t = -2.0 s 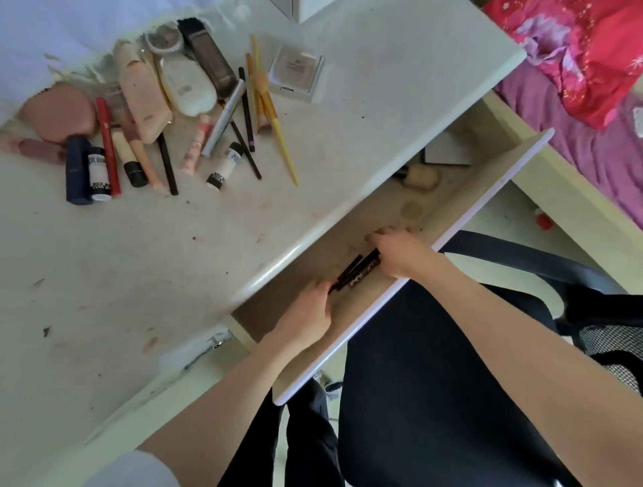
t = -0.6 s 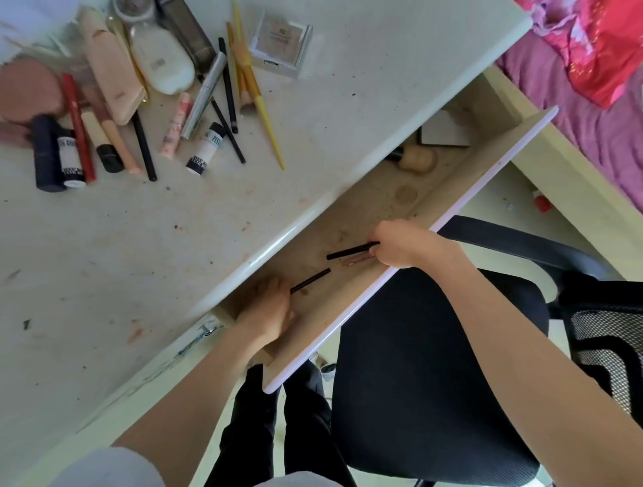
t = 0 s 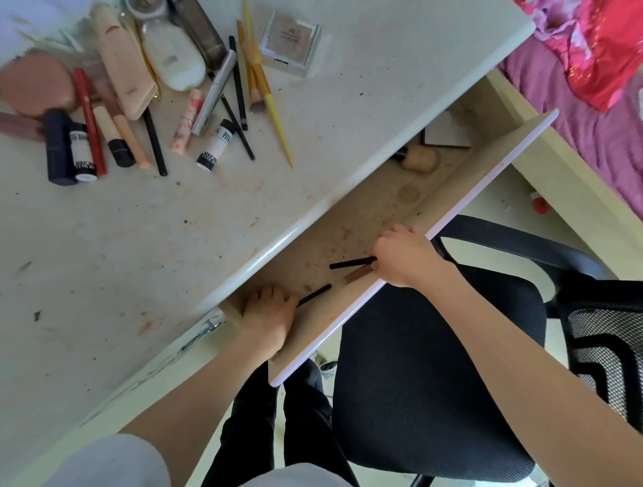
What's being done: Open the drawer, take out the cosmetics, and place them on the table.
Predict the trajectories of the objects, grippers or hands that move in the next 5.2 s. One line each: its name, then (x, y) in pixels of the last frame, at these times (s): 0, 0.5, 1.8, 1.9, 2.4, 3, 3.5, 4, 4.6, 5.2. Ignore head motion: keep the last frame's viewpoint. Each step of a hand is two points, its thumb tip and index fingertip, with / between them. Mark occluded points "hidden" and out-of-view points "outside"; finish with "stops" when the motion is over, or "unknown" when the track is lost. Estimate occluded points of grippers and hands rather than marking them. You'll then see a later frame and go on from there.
wooden drawer with lilac front: (382, 221) (382, 221) (382, 221) (382, 221) (382, 221) (380, 225) (381, 231) (384, 223) (392, 235) (392, 235)
thin black makeup brush: (313, 295) (322, 284) (99, 62) stops
black and pink makeup pencils: (355, 265) (369, 246) (160, 69) stops
beige foundation bottle with black cap: (417, 158) (417, 158) (417, 158) (417, 158) (417, 158) (417, 158) (417, 158) (417, 158) (419, 166) (405, 218)
gray mirrored makeup palette: (448, 131) (448, 131) (448, 131) (448, 131) (448, 131) (448, 131) (448, 131) (448, 131) (445, 140) (439, 155)
left hand: (274, 355)/(279, 326) (298, 305)/(300, 294) (91, 104)/(85, 70) (97, 110)/(76, 69) (325, 298)/(334, 270) (336, 323)/(348, 287) (348, 333)/(360, 297) (359, 303)/(364, 286) (409, 188)/(436, 158) (387, 234)/(408, 203)
right hand: (373, 256)/(374, 256) (387, 252)/(382, 262) (178, 92)/(190, 90) (179, 95)/(178, 85) (353, 240)/(345, 239) (391, 298)/(386, 295) (400, 305)/(391, 305) (406, 271)/(402, 264) (454, 152)/(453, 119) (424, 160)/(442, 161)

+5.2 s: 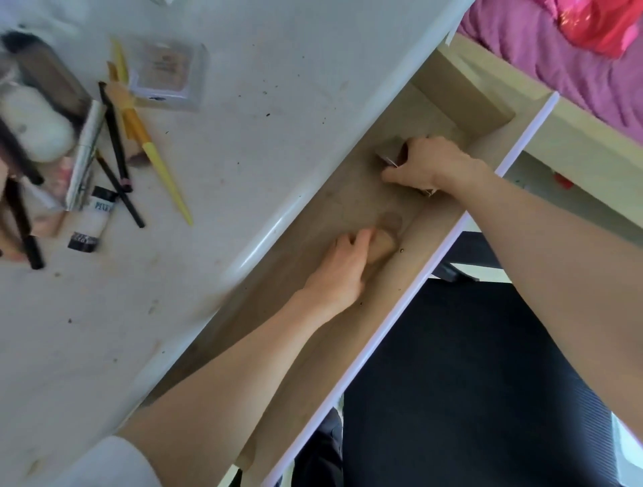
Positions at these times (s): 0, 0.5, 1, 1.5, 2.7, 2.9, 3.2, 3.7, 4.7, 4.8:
wooden drawer with lilac front: (357, 276) (357, 276) (357, 276) (357, 276) (357, 276) (357, 276) (343, 253) (337, 238) (328, 222) (321, 215)
beige foundation bottle with black cap: (372, 248) (294, 338) outside outside outside stops
gray mirrored makeup palette: (404, 161) (372, 240) (109, 249) (82, 171) (94, 162) stops
left hand: (353, 270)/(373, 228) (281, 362)/(293, 315) outside outside outside (24, 401)/(24, 343) (312, 444)/(322, 385) (333, 402)/(328, 382) (262, 360)/(196, 282) (250, 344)/(196, 276)
right hand: (384, 171)/(410, 166) (346, 204)/(360, 241) (86, 244)/(74, 243) (63, 181)/(80, 163) (90, 254)/(133, 186) (268, 319)/(291, 269) (394, 351)/(393, 319) (401, 332)/(374, 318) (344, 295)/(339, 266) (332, 280)/(327, 254)

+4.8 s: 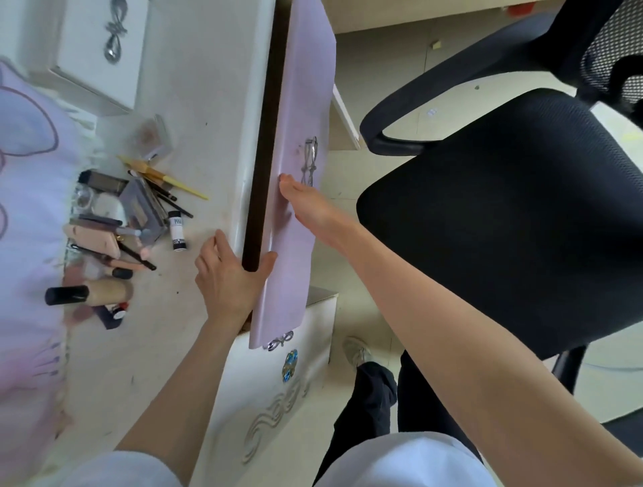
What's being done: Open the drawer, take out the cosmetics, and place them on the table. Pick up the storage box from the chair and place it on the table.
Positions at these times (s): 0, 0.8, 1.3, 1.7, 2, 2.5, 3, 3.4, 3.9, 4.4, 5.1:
left hand: (269, 253)/(218, 232) (244, 288)/(223, 258) outside outside outside unknown
right hand: (283, 182)/(284, 177) (250, 255)/(251, 226) outside outside outside unknown

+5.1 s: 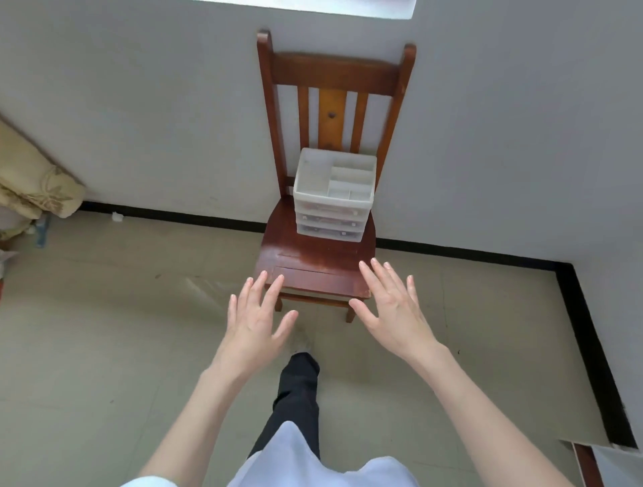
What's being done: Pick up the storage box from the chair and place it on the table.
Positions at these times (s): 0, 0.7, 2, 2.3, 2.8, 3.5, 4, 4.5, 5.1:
peach eyeshadow palette: hidden hidden (316, 221) (316, 221) (321, 237) (317, 232) (370, 214) (587, 346) hidden
clear false eyelash case: hidden hidden (341, 215) (341, 215) (339, 221) (338, 223) (404, 209) outside hidden
left hand: (291, 308)/(279, 271) (323, 203)/(317, 208) (308, 238)/(322, 249) (317, 217)/(312, 213) (328, 224)/(306, 218) (320, 216)/(307, 213) (373, 193)/(363, 190) (606, 329)/(605, 327) unknown
right hand: (352, 296)/(363, 257) (351, 208)/(358, 190) (357, 212)/(361, 196) (352, 223)/(352, 222) (352, 224)/(352, 228) (353, 226)/(354, 233) (424, 224)/(420, 222) outside unknown

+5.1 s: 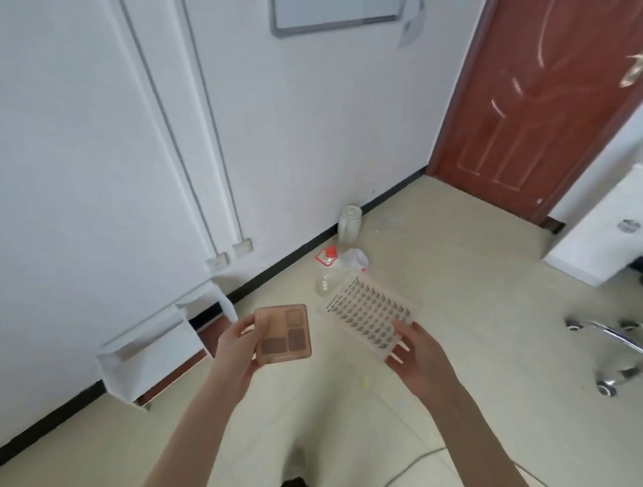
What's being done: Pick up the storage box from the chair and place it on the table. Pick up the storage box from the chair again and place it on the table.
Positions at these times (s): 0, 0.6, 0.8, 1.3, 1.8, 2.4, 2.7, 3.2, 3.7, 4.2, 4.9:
peach eyeshadow palette: (282, 333) (437, 208) (478, 201) (576, 179) (634, 155) outside outside outside outside outside hidden
clear false eyelash case: (369, 312) (501, 223) (544, 218) (642, 192) outside outside outside outside outside outside hidden
left hand: (270, 318)/(272, 314) (433, 195)/(436, 194) (477, 188)/(478, 188) (573, 167)/(574, 170) (631, 146)/(632, 148) outside outside outside outside outside (551, 100)/(527, 100)
right hand: (390, 325)/(386, 315) (520, 223)/(515, 222) (563, 218)/(559, 215) outside outside outside outside outside outside outside (542, 99)/(528, 90)

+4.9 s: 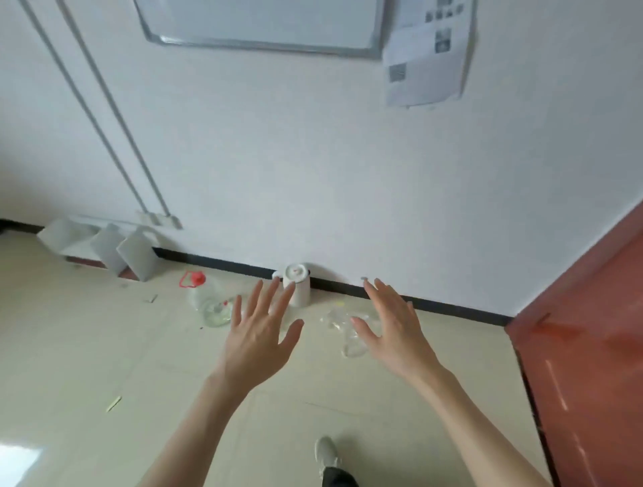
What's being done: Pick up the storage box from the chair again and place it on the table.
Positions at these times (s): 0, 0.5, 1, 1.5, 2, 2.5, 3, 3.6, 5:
left hand: (297, 320)/(290, 281) (98, 274)/(73, 263) outside outside outside outside outside outside outside
right hand: (349, 313)/(362, 273) (149, 241)/(147, 225) outside outside outside outside outside outside outside

